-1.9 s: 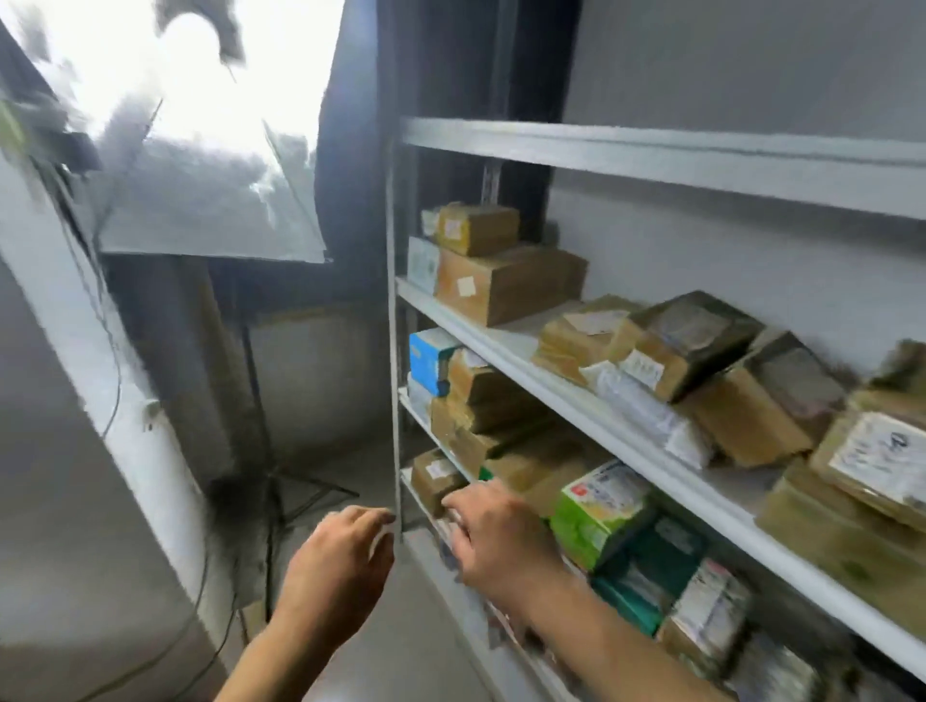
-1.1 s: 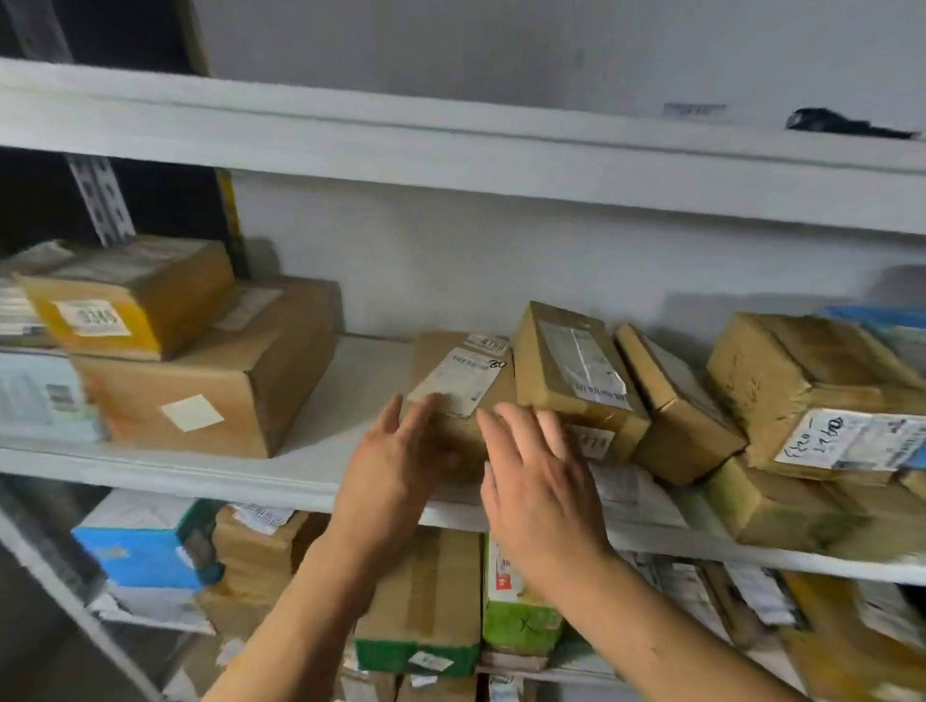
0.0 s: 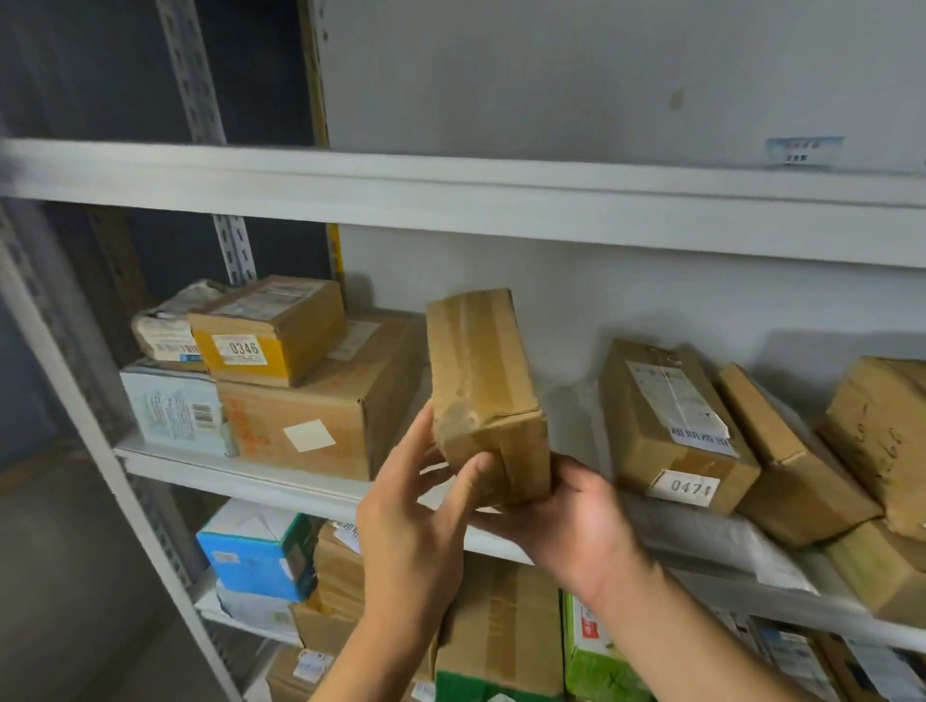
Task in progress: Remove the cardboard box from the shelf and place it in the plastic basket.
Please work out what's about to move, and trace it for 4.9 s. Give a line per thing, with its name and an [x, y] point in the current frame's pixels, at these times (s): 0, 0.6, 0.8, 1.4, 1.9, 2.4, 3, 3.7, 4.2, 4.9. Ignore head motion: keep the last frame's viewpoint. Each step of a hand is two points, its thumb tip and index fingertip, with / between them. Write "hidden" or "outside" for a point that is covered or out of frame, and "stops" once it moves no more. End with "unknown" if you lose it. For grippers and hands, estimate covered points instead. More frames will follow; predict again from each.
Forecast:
flat cardboard box labeled 0180: [486, 394] [493, 384] [469, 397] [432, 420] stops
long cardboard box labeled 0474: [676, 426] [676, 426] [676, 426] [676, 426] [676, 426] [668, 417] [611, 364] [501, 387] outside hidden
left hand: [488, 465]/[441, 398] [463, 431]/[439, 417] [434, 417]/[394, 432] [400, 455]/[370, 441] [554, 437]/[538, 416] [680, 418]/[626, 437] [588, 466]/[573, 427] [472, 477]/[461, 429] outside unknown
right hand: [529, 456]/[485, 444] [516, 453]/[555, 402] [498, 413]/[526, 390] [463, 435]/[480, 419] [627, 450]/[632, 419] [691, 489]/[741, 451] [668, 466]/[678, 421] [573, 475]/[575, 400] outside unknown

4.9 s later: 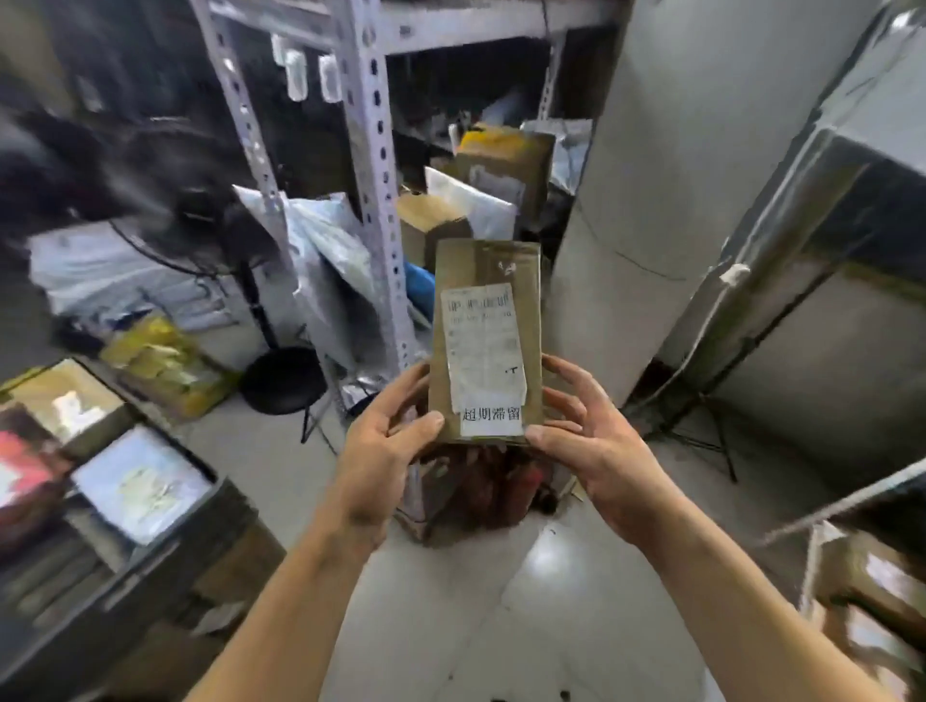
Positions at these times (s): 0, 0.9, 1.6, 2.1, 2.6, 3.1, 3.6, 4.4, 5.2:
long cardboard box labeled 0474: [486, 342] [42, 453] [31, 374] [49, 380] stops
left hand: [433, 423]/[438, 366] [33, 525]/outside [29, 405]/[8, 400] [44, 402]/[24, 408] [32, 375]/[39, 369] [264, 377]/[275, 379] [645, 493]/[662, 474] unknown
right hand: [525, 436]/[537, 363] [96, 476]/[91, 428] [56, 381]/[51, 361] [81, 383]/[77, 367] [107, 361]/[100, 359] [313, 386]/[315, 394] [704, 540]/[706, 516] unknown

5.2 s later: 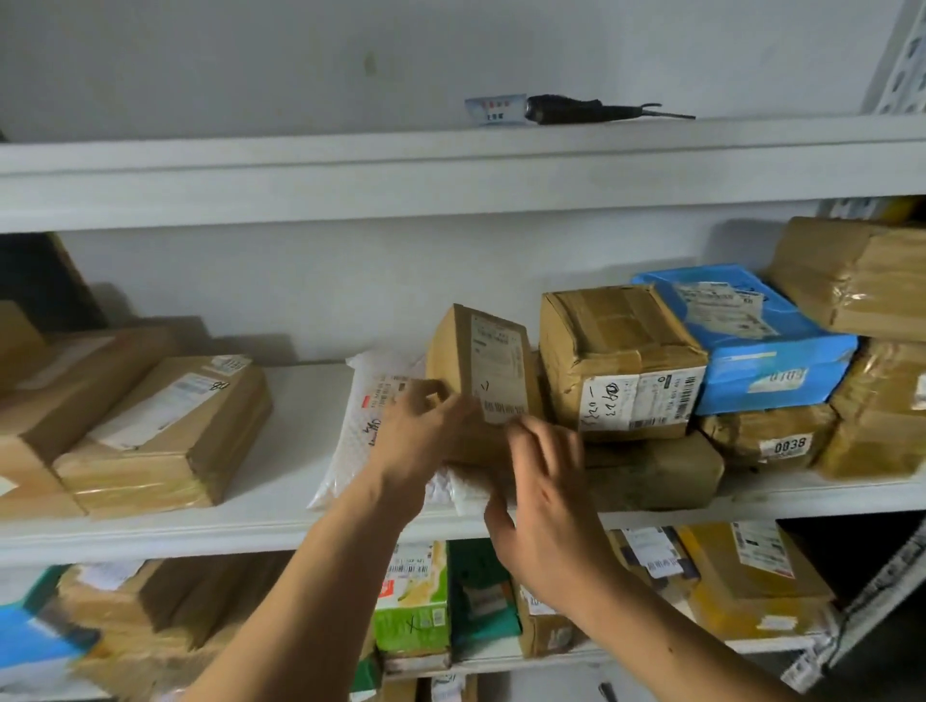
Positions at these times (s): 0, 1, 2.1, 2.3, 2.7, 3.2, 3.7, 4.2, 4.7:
small cardboard box with check-marked label: [485, 379] [332, 364] outside hidden hidden hidden hidden hidden hidden
left hand: [482, 399]/[461, 390] [266, 444]/[264, 381] unknown
right hand: [487, 500]/[500, 427] [386, 412]/[386, 358] outside unknown

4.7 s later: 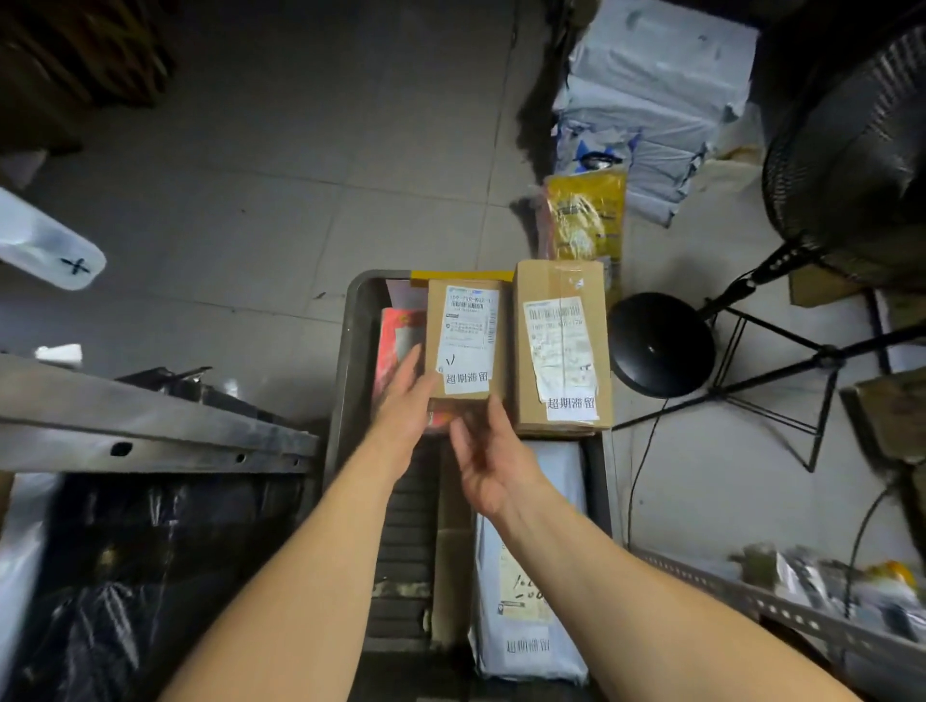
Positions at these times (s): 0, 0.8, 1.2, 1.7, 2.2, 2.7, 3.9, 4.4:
left hand: [440, 368]/[425, 343] [485, 522]/[491, 470] outside unknown
right hand: [482, 397]/[465, 399] [591, 534]/[568, 494] outside unknown

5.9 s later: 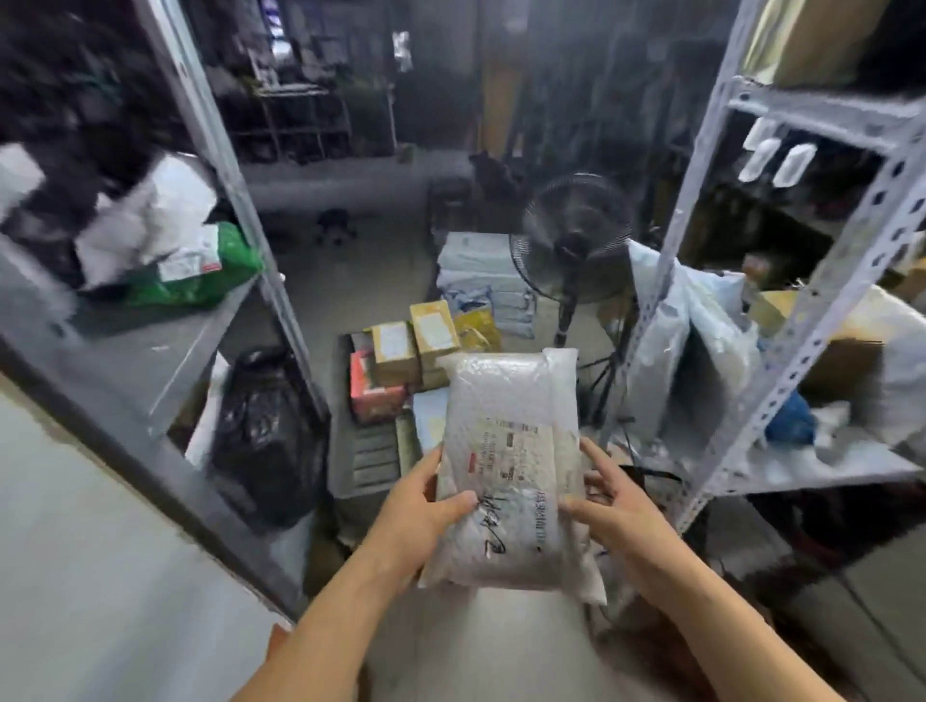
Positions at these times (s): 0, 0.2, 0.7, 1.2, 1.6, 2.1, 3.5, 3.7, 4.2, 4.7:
white bubble mailer: [509, 470] [445, 451] [376, 374] [392, 385] [432, 421] [443, 423] [453, 422] [453, 422] [453, 422] hidden
left hand: [472, 503]/[472, 449] [413, 483]/[413, 443] [352, 382]/[350, 358] [372, 391]/[364, 371] [416, 435]/[406, 414] [430, 430]/[425, 402] [431, 400]/[431, 387] [468, 385]/[475, 374] [667, 540]/[693, 530] unknown
right hand: [552, 504]/[573, 435] [491, 471]/[493, 406] [406, 377]/[406, 346] [419, 384]/[422, 362] [460, 416]/[458, 392] [473, 421]/[475, 403] [480, 398]/[474, 389] [512, 394]/[509, 378] [726, 578]/[744, 556] unknown

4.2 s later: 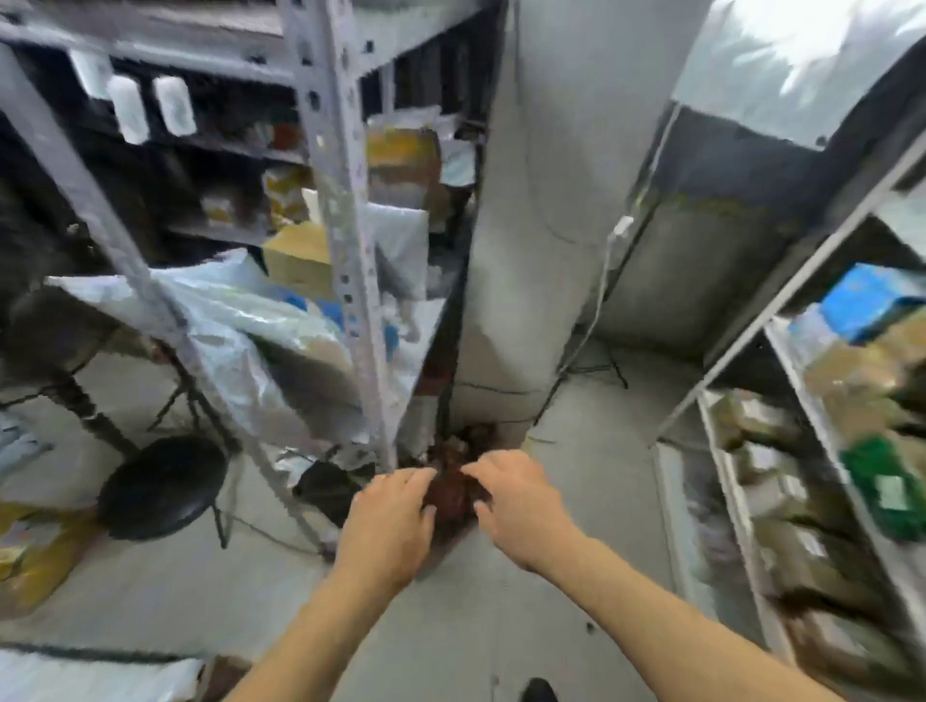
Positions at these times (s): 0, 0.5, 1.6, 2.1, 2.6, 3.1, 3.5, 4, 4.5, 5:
left hand: [426, 526]/[428, 494] [855, 505]/[880, 468] outside outside outside outside outside outside outside outside
right hand: [477, 503]/[467, 473] outside unknown

